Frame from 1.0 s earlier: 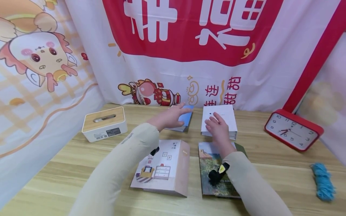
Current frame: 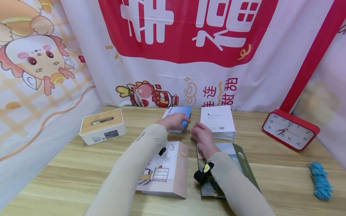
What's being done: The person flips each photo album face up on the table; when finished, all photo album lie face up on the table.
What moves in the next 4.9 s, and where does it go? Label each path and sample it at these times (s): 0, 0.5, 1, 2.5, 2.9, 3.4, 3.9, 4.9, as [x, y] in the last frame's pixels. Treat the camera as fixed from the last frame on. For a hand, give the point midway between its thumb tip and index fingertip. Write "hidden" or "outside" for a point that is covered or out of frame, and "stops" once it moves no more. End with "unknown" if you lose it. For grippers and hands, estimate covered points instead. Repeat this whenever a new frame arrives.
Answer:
blue Polaroid photo album: [177, 117] [177, 117] [178, 117] [187, 119] [187, 120] [186, 120] [184, 120] [181, 119]
left hand: [184, 126] [184, 127] [183, 126] [185, 115] [182, 117] [180, 119] [181, 118] [183, 122]
right hand: [192, 125] [191, 126] [191, 126] [189, 118] [188, 118] [187, 119] [185, 120] [180, 128]

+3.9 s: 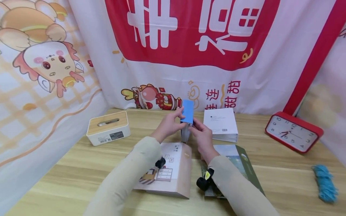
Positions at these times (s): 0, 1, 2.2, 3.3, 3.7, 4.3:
blue Polaroid photo album: [187, 121] [183, 120] [180, 122] [178, 126] stops
left hand: [184, 119] [186, 123] [172, 125] [162, 134] [162, 134] [178, 122]
right hand: [188, 121] [183, 129] [181, 129] [180, 133] [180, 133] [210, 124]

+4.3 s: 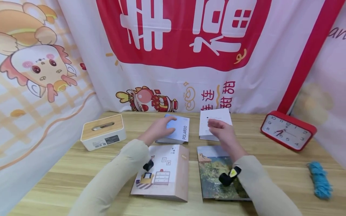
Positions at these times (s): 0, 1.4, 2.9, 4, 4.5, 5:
white photo album: [216, 123] [217, 123] [219, 121] [222, 119] [219, 118] [218, 118]
left hand: [174, 124] [232, 131] [232, 128] [218, 118] [215, 118] [218, 120]
right hand: [207, 125] [234, 136] [236, 132] [228, 117] [224, 117] [221, 120]

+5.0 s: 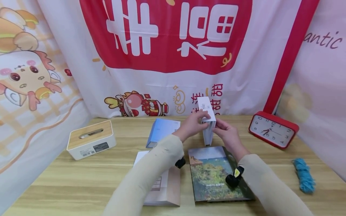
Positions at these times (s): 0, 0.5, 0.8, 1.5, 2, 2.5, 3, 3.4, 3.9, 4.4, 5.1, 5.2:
white photo album: [207, 120] [205, 120] [202, 121] [201, 122] [205, 124] [207, 126] stops
left hand: [207, 122] [207, 120] [206, 121] [200, 122] [195, 127] [196, 133] [196, 136] [193, 125] [176, 125] [166, 160] [162, 189] [162, 191]
right hand: [210, 122] [207, 128] [205, 131] [207, 130] [211, 130] [213, 134] [213, 137] [210, 130] [200, 135] [183, 160] [170, 184] [170, 185]

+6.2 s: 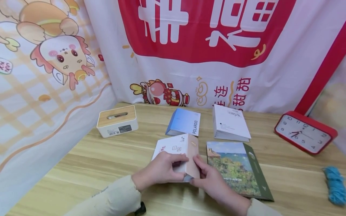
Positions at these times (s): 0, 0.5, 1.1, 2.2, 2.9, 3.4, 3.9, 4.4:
pink illustrated photo album: [177, 157] [181, 153] [185, 150] [181, 150] [179, 150] [177, 149] [175, 150] [176, 152]
left hand: [184, 167] [184, 157] [177, 152] [174, 158] [178, 157] [180, 156] [176, 157] [165, 155]
right hand: [188, 167] [189, 157] [187, 150] [181, 153] [181, 155] [179, 161] [177, 163] [179, 165]

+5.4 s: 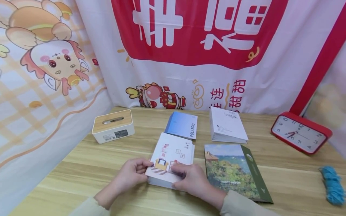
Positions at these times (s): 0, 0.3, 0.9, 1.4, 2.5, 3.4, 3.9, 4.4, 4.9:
green landscape photo album: [235, 172] [235, 172] [235, 172] [235, 172] [235, 172] [235, 171] [237, 168] [239, 161] [240, 158]
left hand: [149, 171] [149, 172] [153, 162] [194, 154] [254, 182] [255, 188] [258, 182] [256, 167] [247, 159]
right hand: [169, 176] [169, 175] [191, 163] [226, 158] [259, 180] [258, 185] [261, 176] [262, 163] [256, 154]

